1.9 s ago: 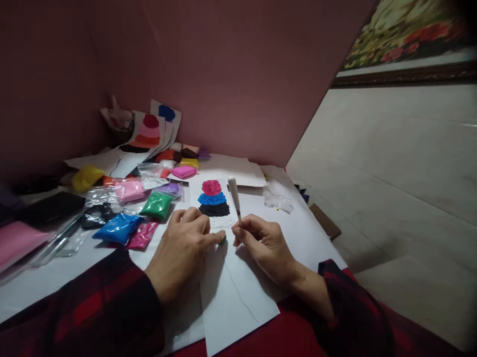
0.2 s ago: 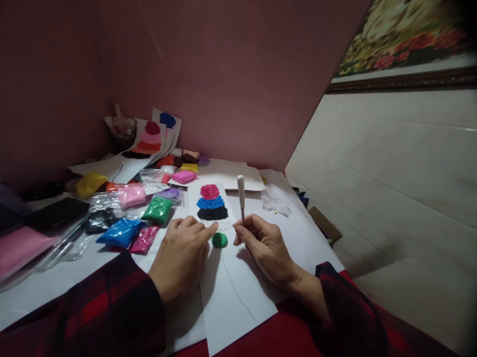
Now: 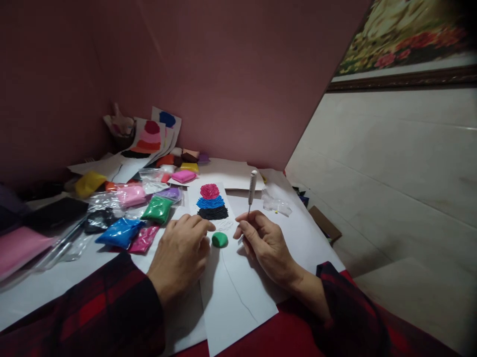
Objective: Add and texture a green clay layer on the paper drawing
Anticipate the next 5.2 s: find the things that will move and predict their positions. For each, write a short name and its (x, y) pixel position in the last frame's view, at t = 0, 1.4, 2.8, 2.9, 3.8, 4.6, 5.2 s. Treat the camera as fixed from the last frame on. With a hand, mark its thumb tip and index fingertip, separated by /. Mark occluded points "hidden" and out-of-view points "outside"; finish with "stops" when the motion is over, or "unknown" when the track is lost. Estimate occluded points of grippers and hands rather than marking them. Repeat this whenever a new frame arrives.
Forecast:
metal fork: (250, 202) (183, 206) (192, 212) (190, 212) (193, 210) (191, 211) (176, 203)
left hand: (200, 236)/(214, 234) (204, 209)/(204, 212) (208, 219)/(210, 221) (208, 219)/(208, 220) (216, 214)/(214, 220) (208, 217)/(207, 216) (198, 212)/(198, 210)
right hand: (241, 222)/(237, 224) (227, 228)/(227, 240) (227, 229)/(228, 244) stops

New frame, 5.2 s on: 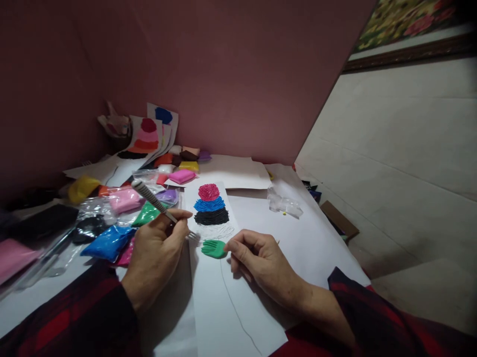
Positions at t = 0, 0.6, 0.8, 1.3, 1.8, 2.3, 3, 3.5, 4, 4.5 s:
metal fork: (165, 210) (187, 228) (187, 227) (183, 227) (175, 219) (178, 218) (185, 222) (179, 218) (187, 240) (267, 215)
left hand: (190, 220)/(192, 217) (211, 233)/(211, 237) (211, 235)/(212, 234) (202, 234)/(204, 233) (190, 227)/(193, 227) (204, 222)/(205, 224) (202, 227)/(204, 230) (193, 226)/(198, 224) (217, 246)/(230, 231) (226, 276)/(228, 292)
right hand: (227, 240)/(228, 256) (226, 238)/(228, 257) (226, 239)/(228, 257) (227, 240)/(229, 257) (227, 240)/(229, 257) (230, 235)/(229, 249) (228, 238)/(229, 253) (229, 239)/(230, 253) (228, 255)/(220, 254) (236, 232)/(237, 241)

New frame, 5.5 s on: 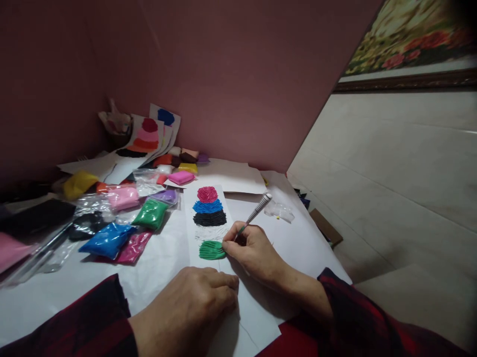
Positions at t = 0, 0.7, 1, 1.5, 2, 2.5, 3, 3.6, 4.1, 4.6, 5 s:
metal fork: (247, 222) (251, 220) (254, 220) (256, 218) (244, 219) (248, 215) (253, 215) (250, 223) (246, 220) (248, 217) (261, 215)
left hand: (225, 300)/(227, 329) (228, 300)/(234, 329) (229, 300)/(235, 329) (230, 301)/(232, 331) (217, 309)/(225, 327) (215, 312)/(220, 330) (229, 301)/(229, 331) (228, 302)/(228, 333) (228, 300)/(224, 331) (229, 304)/(227, 333) (224, 303)/(226, 335)
right hand: (227, 243)/(227, 247) (234, 243)/(234, 244) (237, 240)/(239, 242) (229, 233)/(231, 234) (223, 241)/(224, 241) (229, 237)/(231, 235) (235, 233)/(237, 231) (222, 237)/(223, 237) (224, 237)/(224, 237) (228, 234)/(227, 234) (233, 227)/(238, 227)

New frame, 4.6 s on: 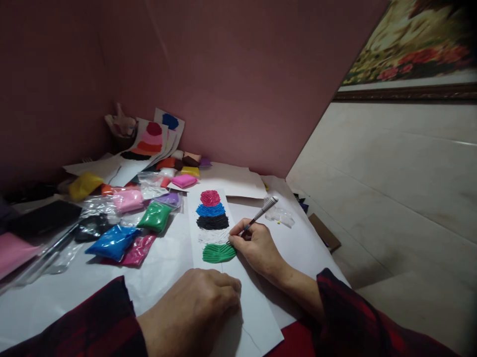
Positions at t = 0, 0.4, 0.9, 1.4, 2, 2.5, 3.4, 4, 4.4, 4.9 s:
metal fork: (252, 221) (264, 219) (257, 232) (253, 234) (253, 232) (259, 227) (263, 234) (261, 234) (263, 231) (269, 225)
right hand: (232, 237)/(231, 237) (237, 231)/(242, 231) (230, 247)/(231, 247) (227, 249)/(228, 249) (233, 249)/(232, 250) (239, 247)/(238, 247) (234, 247)/(236, 249) (238, 249)/(237, 250) (243, 248)/(242, 249) (245, 238)/(246, 241)

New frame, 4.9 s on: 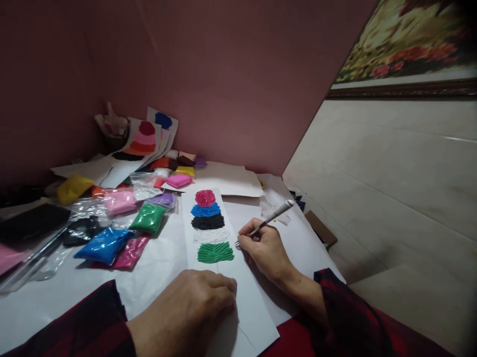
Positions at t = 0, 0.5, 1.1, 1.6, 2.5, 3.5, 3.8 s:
metal fork: (264, 223) (252, 225) (248, 220) (251, 217) (242, 223) (250, 222) (246, 223)
right hand: (239, 237)/(241, 240) (229, 242)/(229, 240) (233, 237)/(231, 236) (235, 234)/(235, 232) (222, 240)/(222, 239) (228, 239)/(228, 236) (228, 239)/(227, 238)

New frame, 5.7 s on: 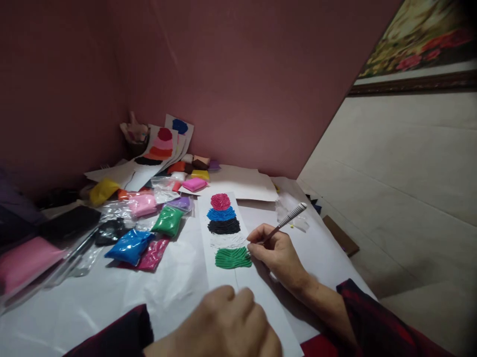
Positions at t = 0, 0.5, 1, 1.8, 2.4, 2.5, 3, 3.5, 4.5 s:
metal fork: (276, 229) (269, 233) (271, 228) (273, 230) (268, 226) (268, 225) (271, 221) (267, 230) (273, 224)
left hand: (260, 317)/(249, 338) (252, 301)/(246, 315) (250, 300)/(246, 315) (249, 301)/(245, 318) (246, 300)/(245, 318) (247, 301)/(246, 317) (246, 301)/(245, 319) (245, 300)/(243, 317) (242, 301)/(242, 320)
right hand: (249, 246)/(252, 243) (249, 251)/(248, 250) (252, 244)/(252, 243) (249, 245)/(250, 243) (250, 241)/(249, 240) (250, 240)/(250, 239) (253, 234)/(252, 233) (243, 245)/(244, 243) (249, 236)/(249, 234)

